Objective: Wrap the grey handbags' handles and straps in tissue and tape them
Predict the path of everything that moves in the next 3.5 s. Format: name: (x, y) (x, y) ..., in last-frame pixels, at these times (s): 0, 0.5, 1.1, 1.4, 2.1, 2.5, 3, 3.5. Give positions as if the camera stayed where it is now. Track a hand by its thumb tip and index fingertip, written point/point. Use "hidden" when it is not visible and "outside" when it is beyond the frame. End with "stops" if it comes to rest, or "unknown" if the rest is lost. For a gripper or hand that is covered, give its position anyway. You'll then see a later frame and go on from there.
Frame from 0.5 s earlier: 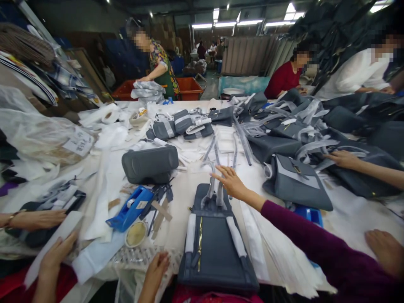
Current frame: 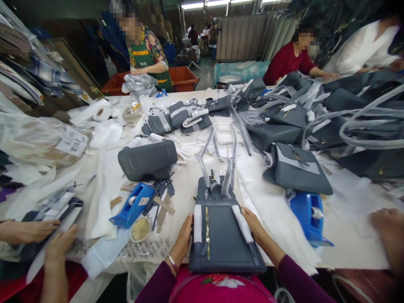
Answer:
grey handbag with gold zipper: (223, 229) (222, 226) (219, 225) (218, 225) (221, 223) stops
right hand: (241, 210)/(236, 211) (235, 204)/(232, 202) (215, 228)/(209, 223) (208, 250)/(204, 237) (211, 228)/(208, 227) (210, 204)/(207, 204) (209, 203)/(207, 204) (235, 215)/(230, 212)

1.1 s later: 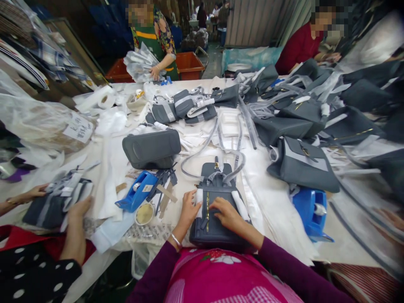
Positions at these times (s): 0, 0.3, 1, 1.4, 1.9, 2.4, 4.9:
grey handbag with gold zipper: (220, 215) (218, 214) (221, 213) (221, 211) (222, 210) (222, 210) (215, 180)
left hand: (200, 203)/(198, 192) (192, 220)/(198, 204) (213, 244)/(213, 232) (213, 244)/(214, 234) (212, 239)/(213, 231) (194, 216)/(198, 209) unknown
right hand: (216, 217)/(210, 212) (208, 236)/(205, 225) (212, 216)/(208, 215) (211, 194)/(209, 194) (210, 193)/(208, 194) (236, 205)/(231, 203) (232, 116)/(232, 119)

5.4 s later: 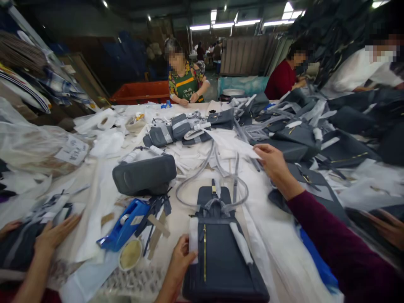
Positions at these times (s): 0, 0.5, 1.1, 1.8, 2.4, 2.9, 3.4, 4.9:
grey handbag with gold zipper: (222, 251) (224, 278) stops
white tissue sheet: (235, 143) (223, 219) (218, 257) (222, 255) (218, 249) (217, 248) (217, 248) (220, 250)
left hand: (198, 254)/(195, 242) (188, 296)/(192, 277) (193, 275)/(189, 243) (232, 236)/(231, 217) (234, 237)/(233, 220) (235, 238)/(233, 222) (229, 236)/(230, 221) (231, 245)/(230, 227)
right hand: (256, 150)/(255, 150) (247, 230)/(244, 218) (250, 274)/(239, 250) (255, 260)/(249, 243) (257, 278)/(255, 263) (257, 290)/(256, 291) (255, 279)/(251, 280) (233, 177)/(235, 176)

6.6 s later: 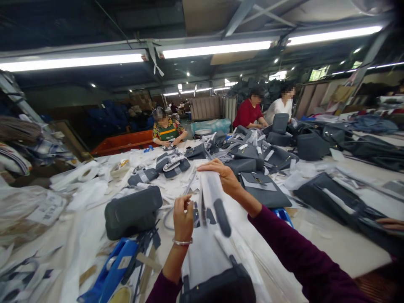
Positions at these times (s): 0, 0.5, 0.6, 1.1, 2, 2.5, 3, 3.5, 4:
plastic-sleeved grey bag strap: (211, 194) (194, 215) (190, 212) (203, 208) (208, 204) (209, 211) (210, 219) (206, 234) (213, 242)
left hand: (195, 202)/(195, 199) (195, 207)/(200, 206) (191, 206)/(194, 202) (202, 217)/(204, 212) (207, 222)/(199, 212) unknown
right hand: (207, 173)/(199, 172) (205, 196)/(197, 191) (207, 212)/(203, 217) (206, 221)/(206, 227) (205, 219)/(206, 227) unknown

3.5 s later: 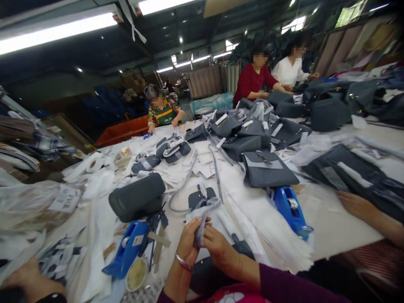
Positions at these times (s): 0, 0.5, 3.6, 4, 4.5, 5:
plastic-sleeved grey bag strap: (203, 221) (211, 229) (209, 208) stops
left hand: (203, 218)/(207, 219) (211, 227)/(213, 229) (205, 203)/(206, 209) (210, 202)/(209, 208) (217, 211)/(215, 211) (215, 209)/(214, 212)
right hand: (204, 249)/(194, 249) (211, 255)/(208, 251) (214, 217)/(213, 213) (218, 214)/(212, 216) (228, 228)/(226, 208) (228, 229)/(227, 228)

